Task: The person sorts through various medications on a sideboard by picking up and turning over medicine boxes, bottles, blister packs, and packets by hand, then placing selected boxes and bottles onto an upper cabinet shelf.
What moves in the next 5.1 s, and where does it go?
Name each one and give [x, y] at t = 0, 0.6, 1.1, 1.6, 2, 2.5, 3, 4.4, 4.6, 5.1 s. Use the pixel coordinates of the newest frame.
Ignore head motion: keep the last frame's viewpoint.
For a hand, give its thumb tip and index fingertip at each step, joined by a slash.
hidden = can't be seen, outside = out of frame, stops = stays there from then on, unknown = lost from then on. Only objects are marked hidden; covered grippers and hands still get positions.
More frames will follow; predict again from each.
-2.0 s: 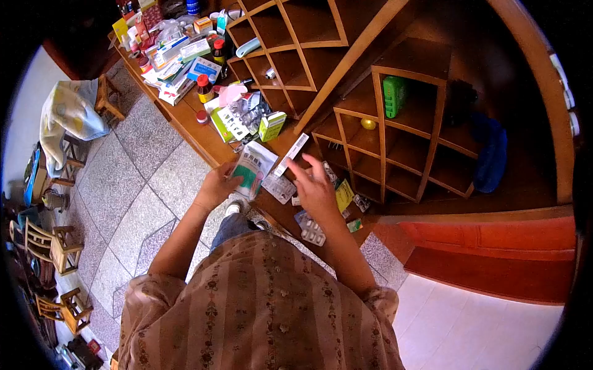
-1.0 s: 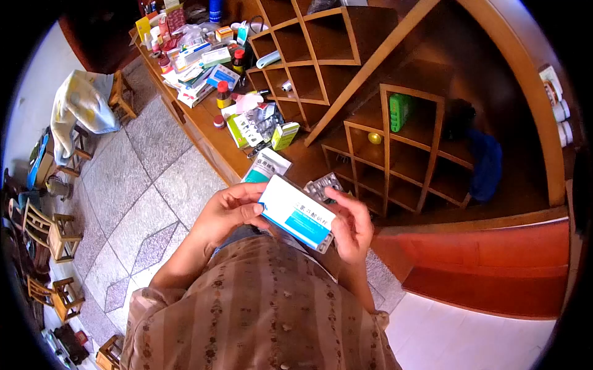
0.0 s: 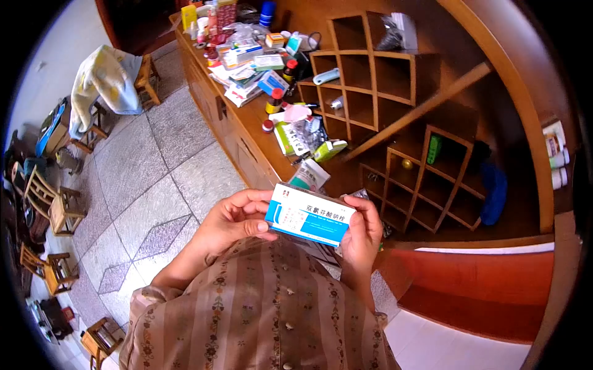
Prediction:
blue and white medicine box: [310, 215] [235, 199] [212, 191] [209, 190] [203, 191] [206, 190] [205, 196] [183, 164] [184, 179] [174, 194]
left hand: [267, 223]/[277, 196] [197, 218]/[205, 187] [179, 213]/[185, 183] [177, 214]/[184, 185] [173, 214]/[178, 185] [176, 212]/[180, 185] [176, 215]/[180, 188] [184, 213]/[179, 200] [158, 199]/[143, 177] [137, 200]/[150, 183]
right hand: [352, 213]/[347, 198] [280, 189]/[274, 174] [255, 174]/[250, 163] [249, 169]/[243, 159] [241, 169]/[235, 160] [241, 171]/[237, 160] [239, 179]/[236, 167] [199, 195]/[203, 170] [206, 199]/[207, 178] [198, 200]/[198, 185]

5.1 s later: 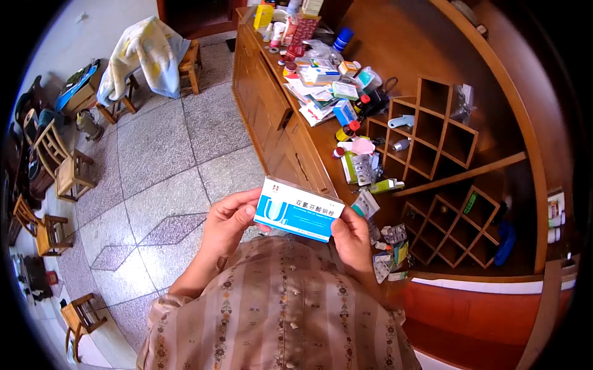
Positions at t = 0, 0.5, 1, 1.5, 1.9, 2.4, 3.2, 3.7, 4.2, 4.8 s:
blue and white medicine box: [298, 210] [300, 208] [321, 205] [366, 209] [385, 220] [375, 231] [372, 245] stops
left hand: [249, 207]/[261, 190] [254, 211]/[263, 193] [281, 210]/[284, 192] [332, 215]/[333, 200] [363, 234]/[362, 206] [353, 251]/[365, 234] [341, 251]/[344, 231] [339, 254]/[342, 232] [338, 253]/[344, 233] [342, 272]/[334, 220]
right hand: [331, 222]/[321, 205] [336, 214]/[325, 200] [347, 220]/[343, 200] [387, 221]/[386, 203] [403, 224]/[402, 204] [387, 227]/[386, 208] [395, 250]/[406, 234] [392, 253]/[404, 236] [391, 255]/[405, 239] [388, 258]/[400, 245]

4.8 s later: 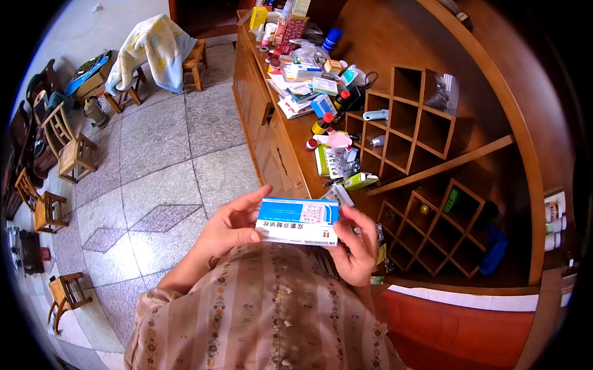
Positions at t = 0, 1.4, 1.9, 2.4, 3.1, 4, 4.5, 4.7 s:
blue and white medicine box: [297, 221] [280, 230] [274, 230] [290, 200] [283, 220] [277, 225] [278, 224] [278, 219]
left hand: [255, 237]/[270, 193] [281, 234]/[288, 212] [281, 233]/[288, 211] [289, 226]/[274, 172] [274, 231]/[280, 184] unknown
right hand: [326, 240]/[334, 223] [290, 249]/[300, 215] [281, 246]/[284, 216] [290, 204]/[302, 184] [271, 227]/[277, 204] [265, 229]/[269, 213] [266, 230]/[271, 212] [288, 225]/[288, 204]

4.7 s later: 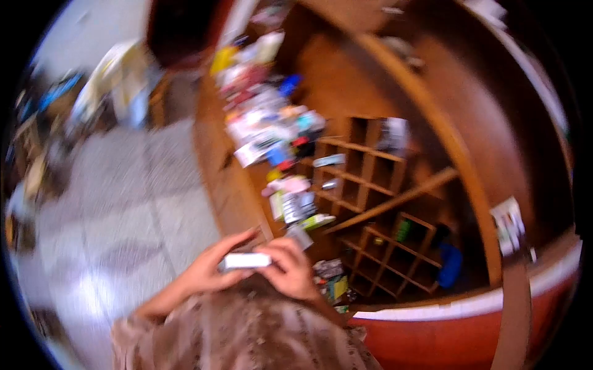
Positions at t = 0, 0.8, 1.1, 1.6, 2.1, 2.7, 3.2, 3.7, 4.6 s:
blue and white medicine box: [246, 261] [452, 250] [534, 217] [520, 202] [506, 195] [506, 195] [497, 189] stops
blue sachet: hidden [333, 288] [333, 288] [333, 288] [333, 288] [333, 288] [333, 288] [333, 281] [357, 274]
left hand: [247, 272]/[252, 237] [440, 254]/[463, 243] [509, 194]/[514, 187] [511, 182]/[513, 175] [504, 181]/[503, 181] [494, 187]/[490, 182] unknown
right hand: [259, 265]/[259, 247] [397, 306]/[413, 297] [395, 325]/[405, 318] [391, 342]/[396, 337] [369, 353]/[372, 348] [377, 346]/[376, 342] unknown

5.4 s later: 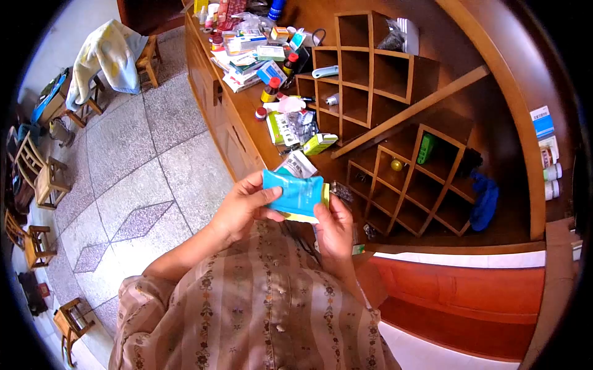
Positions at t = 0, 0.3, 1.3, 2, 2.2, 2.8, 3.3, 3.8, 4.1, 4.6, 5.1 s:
yellow medicine sachet: [306, 215] [283, 192] [236, 177] [264, 175] [250, 175] [261, 165] [248, 146] [247, 154] [238, 171] [257, 185] [258, 185]
blue sachet: [293, 192] [225, 164] [182, 169] [199, 185] [199, 190] [200, 170] [219, 175] [219, 157] [244, 147] [270, 180] [270, 180]
left hand: [277, 187]/[283, 182] [209, 162]/[217, 157] [172, 208]/[181, 175] [177, 196]/[187, 132] [173, 186]/[205, 142] [175, 176]/[196, 128] [209, 176]/[227, 152] [219, 166]/[229, 150] [227, 165]/[242, 162] [256, 176]/[258, 178] [256, 177]/[262, 178]
right hand: [317, 205]/[312, 188] [298, 189]/[292, 174] [241, 203]/[221, 199] [259, 198]/[249, 199] [249, 197]/[236, 198] [253, 190]/[244, 188] [255, 166]/[243, 160] [243, 179]/[236, 168] [240, 205]/[236, 188] [343, 234]/[352, 226] [327, 238]/[340, 226]

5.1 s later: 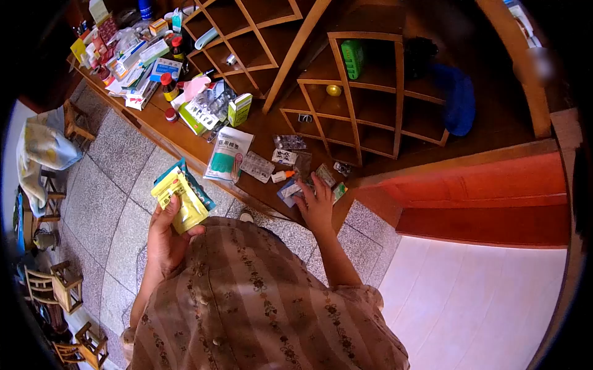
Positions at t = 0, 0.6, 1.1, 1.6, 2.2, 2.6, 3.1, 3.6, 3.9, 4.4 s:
yellow medicine sachet: [180, 200] [172, 208] [170, 211] [177, 206] [182, 206] [176, 209] [175, 206] [173, 207] [171, 210] [148, 226]
blue sachet: [192, 185] [183, 193] [181, 196] [189, 193] [197, 193] [190, 195] [189, 192] [186, 192] [182, 193] [155, 207]
white square blister pack: [303, 191] hidden hidden [313, 191] [313, 191] [313, 191] [312, 191] [313, 195] [276, 205] [194, 215]
small white blister piece: hidden [300, 183] [299, 188] [327, 220] [322, 215] [322, 215] [322, 215] [322, 215] hidden hidden
narrow green and white packet: [339, 191] [339, 191] [339, 191] [339, 191] [336, 193] [339, 184] [332, 175] [332, 175] hidden hidden
left hand: [171, 196]/[182, 189] [164, 206]/[176, 197] [161, 207]/[172, 199] [168, 203]/[178, 192] [175, 202]/[185, 193] [168, 204]/[178, 195] [166, 202]/[178, 193] [163, 202]/[176, 195] [162, 205]/[174, 199] [141, 224]/[150, 212]
right hand: [295, 199]/[301, 182] [295, 195]/[291, 183] [298, 186]/[299, 182] [332, 216]/[332, 214] [336, 196]/[345, 192] [331, 186]/[347, 179] [311, 202]/[323, 180] [323, 200]/[324, 192] [294, 205]/[294, 209] [213, 226]/[211, 231]

